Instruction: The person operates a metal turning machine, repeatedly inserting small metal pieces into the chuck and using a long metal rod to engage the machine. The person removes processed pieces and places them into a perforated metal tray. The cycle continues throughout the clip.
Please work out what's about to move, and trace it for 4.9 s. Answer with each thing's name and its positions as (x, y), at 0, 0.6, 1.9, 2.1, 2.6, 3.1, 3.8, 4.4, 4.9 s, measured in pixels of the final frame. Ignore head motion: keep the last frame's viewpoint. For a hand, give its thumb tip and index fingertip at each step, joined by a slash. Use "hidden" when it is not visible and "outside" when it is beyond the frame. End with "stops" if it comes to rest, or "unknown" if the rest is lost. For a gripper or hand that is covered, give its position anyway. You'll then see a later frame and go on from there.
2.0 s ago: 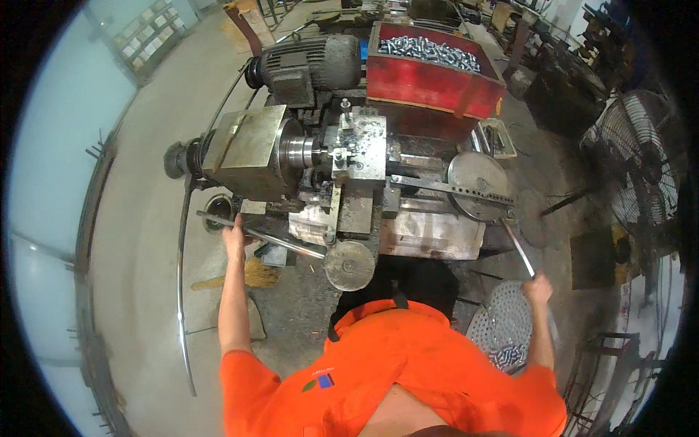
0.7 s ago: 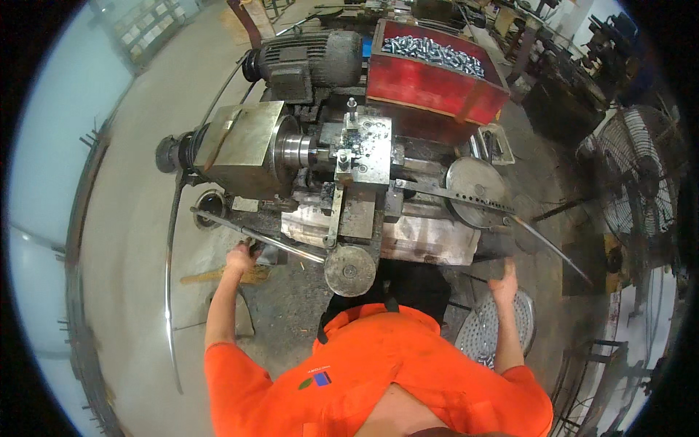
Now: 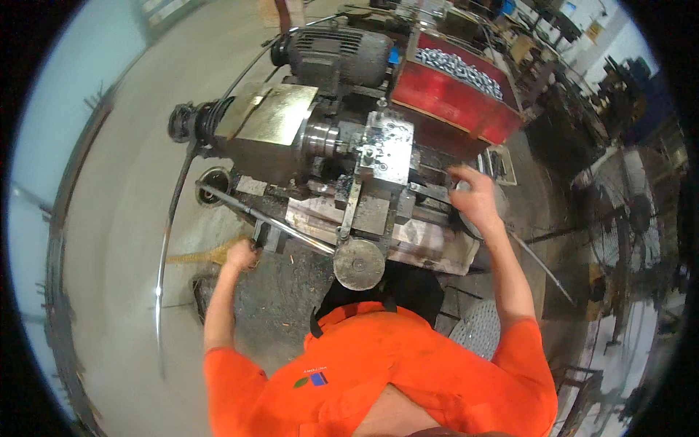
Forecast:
long steel clamping lever: (166, 235) (159, 222) (179, 212) (174, 211) (193, 226) (172, 291) stops
small metal piece: hidden hidden hidden hidden hidden hidden (368, 231) (333, 191) (344, 188)
left hand: (256, 249)/(247, 242) (159, 256)/(149, 261) (181, 223)/(183, 223) (176, 222)/(179, 224) (193, 237)/(192, 238) (243, 216)/(240, 210) (375, 233)/(364, 243) (327, 181)/(329, 211) (337, 175)/(338, 206)
right hand: (453, 194)/(449, 174) (338, 159)/(340, 151) (485, 360)/(487, 357) (456, 370)/(460, 370) (457, 353)/(462, 354) (471, 298)/(469, 297) (382, 261)/(375, 245) (345, 218)/(344, 205) (360, 215)/(348, 203)

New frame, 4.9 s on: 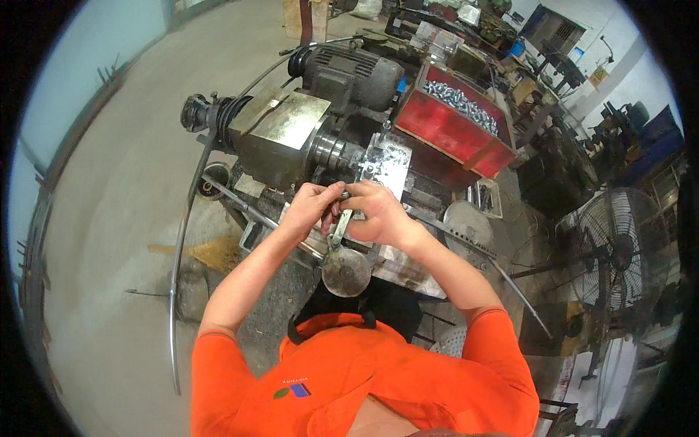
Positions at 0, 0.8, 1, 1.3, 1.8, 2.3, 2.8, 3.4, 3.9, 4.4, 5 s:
long steel clamping lever: (180, 240) (180, 240) (180, 240) (179, 246) (148, 220) (159, 208) stops
steel feed lever with disc and perforated link: (524, 298) (524, 298) (524, 298) (524, 298) (524, 298) (524, 298) (523, 297) (465, 326) (465, 318) (522, 295) (524, 301)
small metal piece: (345, 196) (351, 180) (353, 160) (340, 156) (347, 159) stops
left hand: (340, 183)/(336, 212) (309, 191)/(304, 208) (203, 209)/(205, 202) (177, 280)/(167, 273) (138, 267)/(136, 263) (189, 238)/(185, 235) (235, 234)/(231, 227) (227, 192)/(226, 190) (226, 192)/(224, 202) (222, 206)/(222, 210) (254, 247)/(242, 242)
right hand: (356, 223)/(346, 210) (359, 203)/(352, 192) (358, 178)/(358, 171) (345, 169)/(345, 163) (352, 173)/(350, 168) (396, 196)/(389, 180) (504, 290)/(513, 275) (453, 344)/(459, 341) (453, 341)/(458, 337) (491, 297)/(512, 284) (448, 306)/(451, 295)

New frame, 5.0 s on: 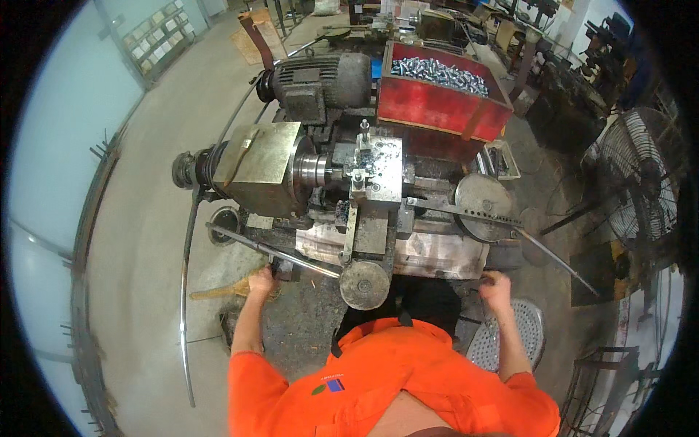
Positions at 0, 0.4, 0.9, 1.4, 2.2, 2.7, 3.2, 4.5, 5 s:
long steel clamping lever: (185, 268) (185, 268) (186, 264) (207, 268) (206, 250) (205, 253) (205, 255) (201, 263) (209, 278)
small metal piece: (335, 173) (335, 173) (324, 170) (370, 144) hidden hidden hidden hidden hidden
small metal piece: hidden hidden hidden hidden hidden hidden hidden (347, 188) (335, 166)
left hand: (283, 275)/(271, 273) (249, 269)/(245, 263) (182, 294)/(185, 307) (221, 308)/(215, 316) (217, 281)/(218, 286) (217, 282)/(216, 286) (218, 284)/(214, 286) (229, 263)/(231, 256) (225, 321)/(218, 323)
right hand: (485, 285)/(485, 273) (397, 193)/(390, 174) (331, 182)/(332, 174) (378, 149)/(380, 140) (493, 361)/(493, 364) (481, 356)/(485, 356) (485, 353)/(490, 353) (356, 206)/(350, 195) (339, 173)/(342, 171)

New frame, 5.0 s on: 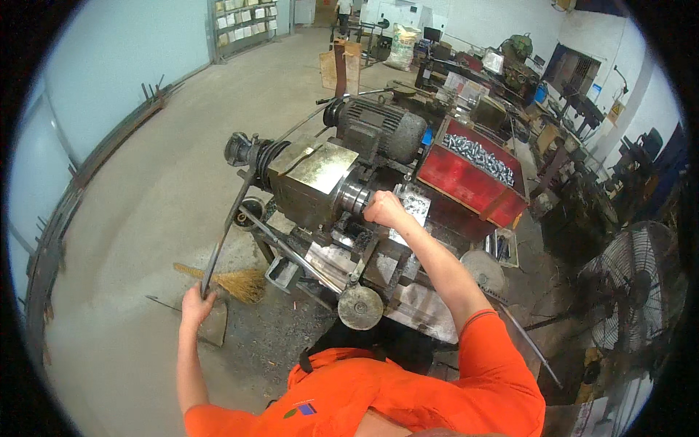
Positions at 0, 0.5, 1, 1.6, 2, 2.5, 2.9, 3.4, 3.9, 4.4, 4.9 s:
long steel clamping lever: (218, 249) (207, 243) (195, 234) (195, 234) (195, 234) (195, 234) (195, 234) (195, 234) (194, 247) (192, 240) (206, 244)
steel feed lever with disc and perforated link: (533, 345) (533, 345) (533, 345) (532, 350) (476, 360) (482, 360) (535, 344) (531, 338) stops
left hand: (215, 294)/(207, 293) (184, 289)/(180, 290) (212, 246)/(208, 238) (257, 257)/(251, 253) (263, 228)/(256, 226) (259, 228)/(258, 232) (286, 272)/(274, 271) (282, 278)/(273, 276) (185, 257)/(176, 254) (178, 264)/(172, 267) (193, 282)/(186, 283)
right hand: (370, 210)/(373, 210) (376, 216)/(381, 215) (390, 235)/(387, 220) (521, 353)/(531, 345) (464, 386)/(469, 382) (474, 381)/(477, 382) (525, 337)/(539, 325) (485, 282)/(489, 265) (373, 218)/(372, 211) (371, 214)/(375, 209) (367, 216)/(369, 212)

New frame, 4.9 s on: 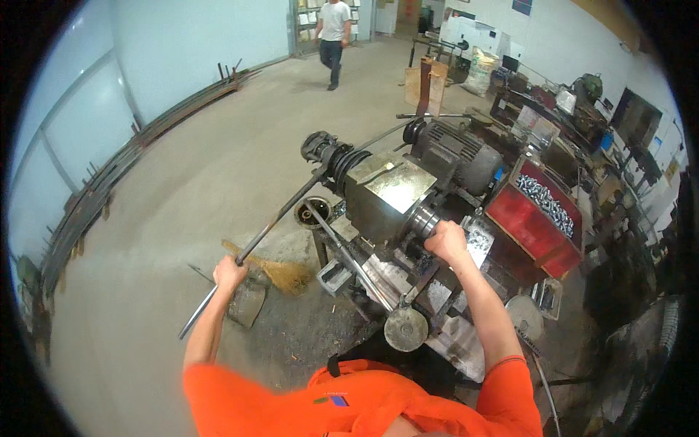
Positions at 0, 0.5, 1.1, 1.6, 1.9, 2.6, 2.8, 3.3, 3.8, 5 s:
long steel clamping lever: (265, 231) (255, 225) (283, 235) (283, 239) (283, 240) (281, 240) (279, 241) (290, 226) (285, 227) (296, 220)
small metal piece: (436, 229) (439, 228) (439, 228) (440, 228) (440, 230) (440, 229) (439, 228) (492, 240) hidden hidden
left hand: (245, 264)/(236, 264) (235, 252)/(229, 251) (275, 272)/(272, 273) (275, 269)/(270, 272) (276, 269)/(271, 271) (275, 268)/(272, 269) (275, 269)/(272, 269) (268, 271)/(263, 273) (264, 259)/(262, 252) (277, 239)/(273, 238)
right hand: (433, 241)/(435, 238) (434, 240)/(438, 235) (435, 240)/(442, 234) (437, 239)/(442, 236) (438, 240)/(444, 234) (440, 238)/(444, 236) (438, 239)/(444, 235) (489, 249)/(488, 244) (517, 289)/(523, 271) outside

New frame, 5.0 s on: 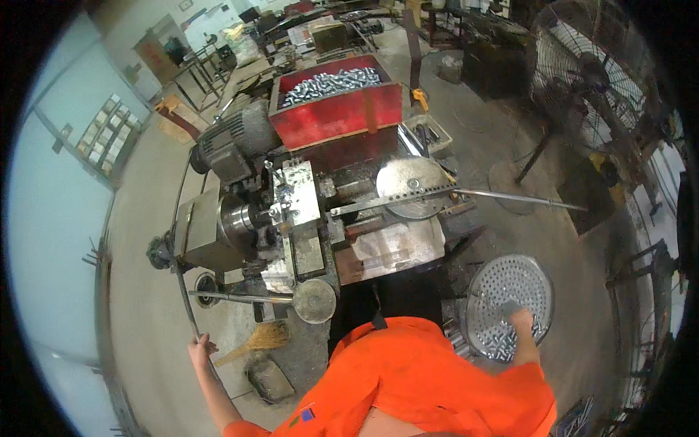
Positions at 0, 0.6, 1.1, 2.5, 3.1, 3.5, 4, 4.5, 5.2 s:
long steel clamping lever: (190, 314) (169, 354) (169, 354) (199, 338) (180, 338) stops
steel feed lever with disc and perforated link: (522, 198) (522, 198) (522, 198) (522, 198) (522, 198) (518, 199) (507, 236) (463, 270) (527, 200)
small metal piece: hidden hidden (330, 273) (283, 199) (271, 212) stops
left hand: (205, 334)/(205, 336) (224, 312)/(225, 302) (308, 281)/(325, 296) (212, 386)/(206, 383) (227, 330)/(220, 329) (254, 319)/(248, 314) (214, 290)/(221, 295) (217, 289)/(223, 292) (227, 301)/(232, 303)
right hand: (515, 315)/(521, 314) (479, 279)/(480, 279) (340, 297)/(321, 291) (273, 217)/(275, 210) (309, 226)/(295, 214) (480, 203)/(476, 186) (515, 252)/(520, 245) (466, 303)/(469, 299) (497, 219)/(507, 192)

